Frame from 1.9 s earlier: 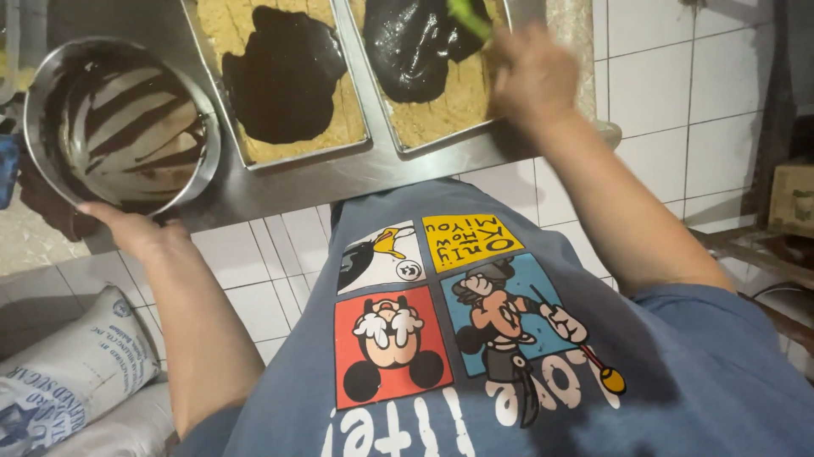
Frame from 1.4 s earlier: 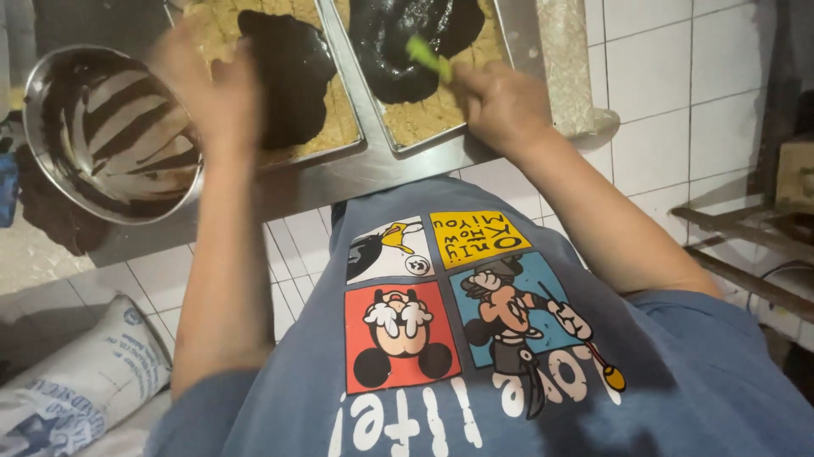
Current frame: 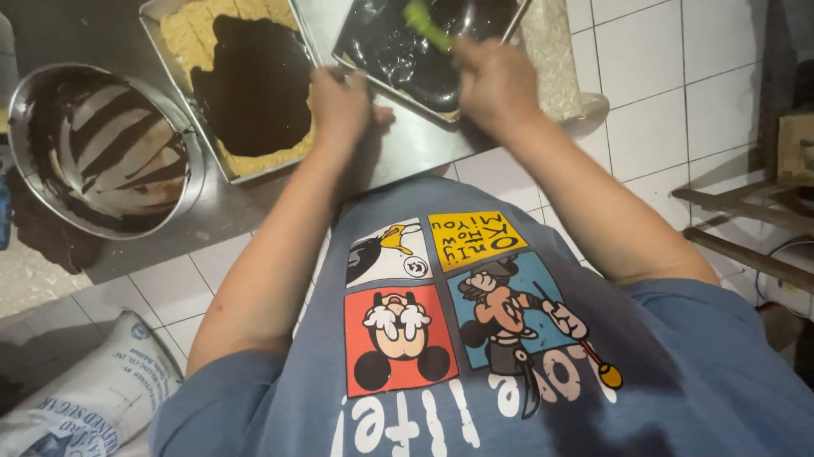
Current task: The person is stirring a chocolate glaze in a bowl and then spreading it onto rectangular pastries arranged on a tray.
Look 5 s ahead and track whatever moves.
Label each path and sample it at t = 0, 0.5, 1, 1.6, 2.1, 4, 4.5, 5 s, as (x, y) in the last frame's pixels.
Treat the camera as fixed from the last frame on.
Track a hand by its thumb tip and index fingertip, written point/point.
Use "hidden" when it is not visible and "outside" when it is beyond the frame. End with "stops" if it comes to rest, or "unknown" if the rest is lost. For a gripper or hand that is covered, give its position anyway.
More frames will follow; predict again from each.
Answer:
small green spatula: (435, 33) hidden hidden (451, 50) hidden (436, 59) hidden hidden
square metal baking pan: (430, 41) (418, 40) (439, 34) (448, 31) (437, 38) (456, 49) (445, 53) (461, 51)
left hand: (361, 69)/(354, 72) (355, 74)/(343, 42) (379, 97)/(369, 81) (355, 29)/outside (386, 87)/(375, 58) (354, 76)/(370, 39) (355, 70)/(370, 42) (356, 68)/(371, 41)
right hand: (464, 62)/(449, 42) (486, 40)/(473, 44) (497, 12)/(489, 22) (488, 71)/(472, 54) (534, 37)/outside (474, 77)/(451, 64) unknown

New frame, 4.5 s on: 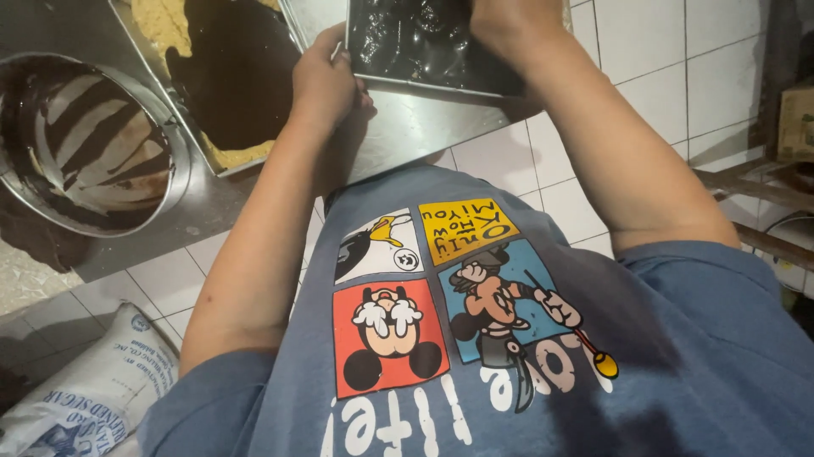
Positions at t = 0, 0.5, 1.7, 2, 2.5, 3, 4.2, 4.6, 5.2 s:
round metal bowl: (86, 145) (86, 145) (86, 145) (86, 145) (127, 111) (99, 77) (143, 85) stops
small green spatula: hidden hidden (472, 14) (500, 8) (349, 68) (377, 87) (386, 77) (362, 69) (326, 55)
square metal baking pan: (432, 33) (460, 30) (498, 13) stops
square metal baking pan: (219, 71) (219, 71) (219, 71) (219, 71) (219, 71) (219, 71) (353, 56) (358, 60) (369, 46)
left hand: (338, 54)/(353, 23) (339, 51)/(354, 22) (356, 100)/(359, 96) (100, 214)/(73, 232) (105, 190)/(105, 193) (33, 143)/(40, 161) (321, 126)/(307, 107) (348, 118)/(332, 107) (320, 94)/(248, 32)

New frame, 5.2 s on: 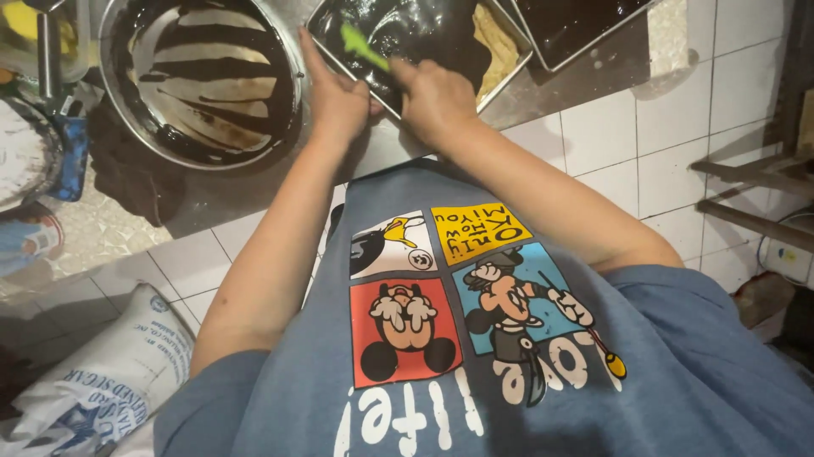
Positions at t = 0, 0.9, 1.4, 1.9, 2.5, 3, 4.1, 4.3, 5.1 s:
small green spatula: (369, 52) (397, 69) (468, 24) (385, 58) (394, 62) (450, 23) (384, 66) (428, 12) hidden
square metal baking pan: (417, 44) (421, 54) (418, 65) (428, 58) (419, 66) (417, 68) (413, 49) (400, 55) (407, 53)
left hand: (362, 90)/(297, 29) (319, 71)/(302, 34) (378, 127)/(362, 98) (382, 127)/(369, 100) (370, 119)/(362, 98) (379, 129)/(364, 108) (400, 120)/(389, 123) (383, 115)/(374, 123) (348, 94)/(301, 74)
right hand: (416, 92)/(397, 59) (449, 103)/(424, 74) (490, 74)/(483, 29) (427, 102)/(404, 69) (455, 76)/(427, 56) (482, 70)/(458, 31) (442, 86)/(418, 68) (477, 46)/(458, 23) unknown

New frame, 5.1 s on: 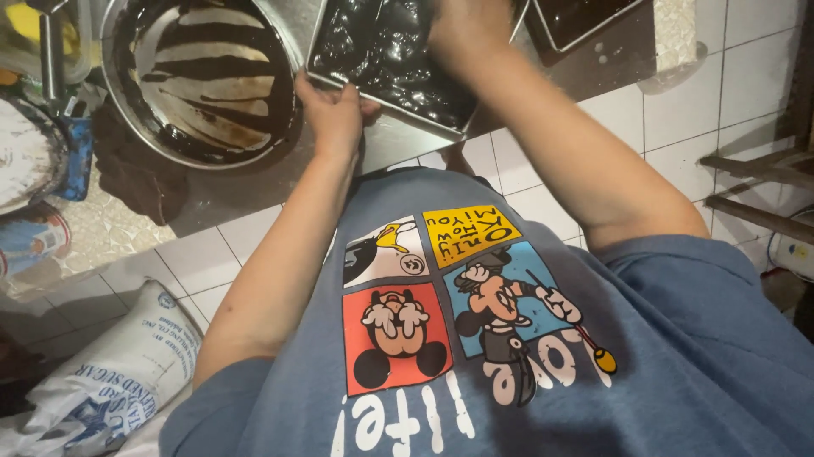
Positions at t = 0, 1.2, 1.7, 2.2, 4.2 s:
round metal bowl: (202, 76) (202, 76) (202, 76) (162, 68) hidden
small green spatula: hidden (385, 66) (454, 30) (474, 27) outside
left hand: (348, 91)/(301, 71) (355, 105)/(337, 69) (195, 157)/(221, 171) (126, 150)/(122, 160) unknown

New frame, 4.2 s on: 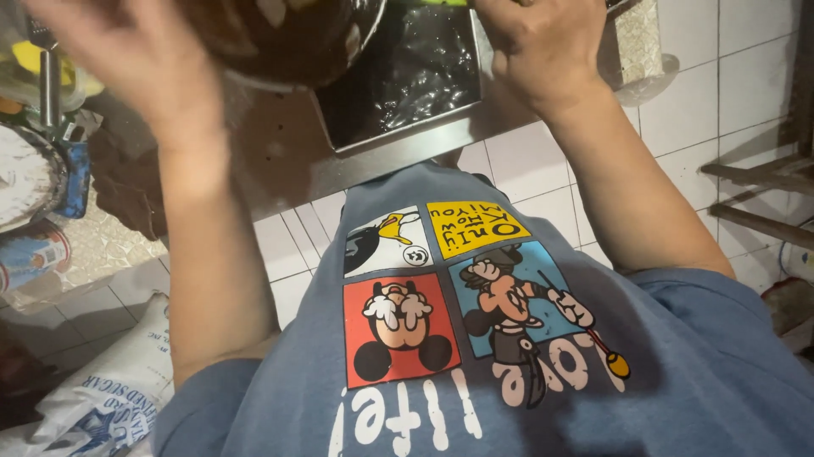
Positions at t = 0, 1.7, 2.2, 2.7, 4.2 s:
small green spatula: (445, 3) (174, 18) stops
square metal baking pan: (401, 70) (384, 57) (383, 59) outside (205, 86)

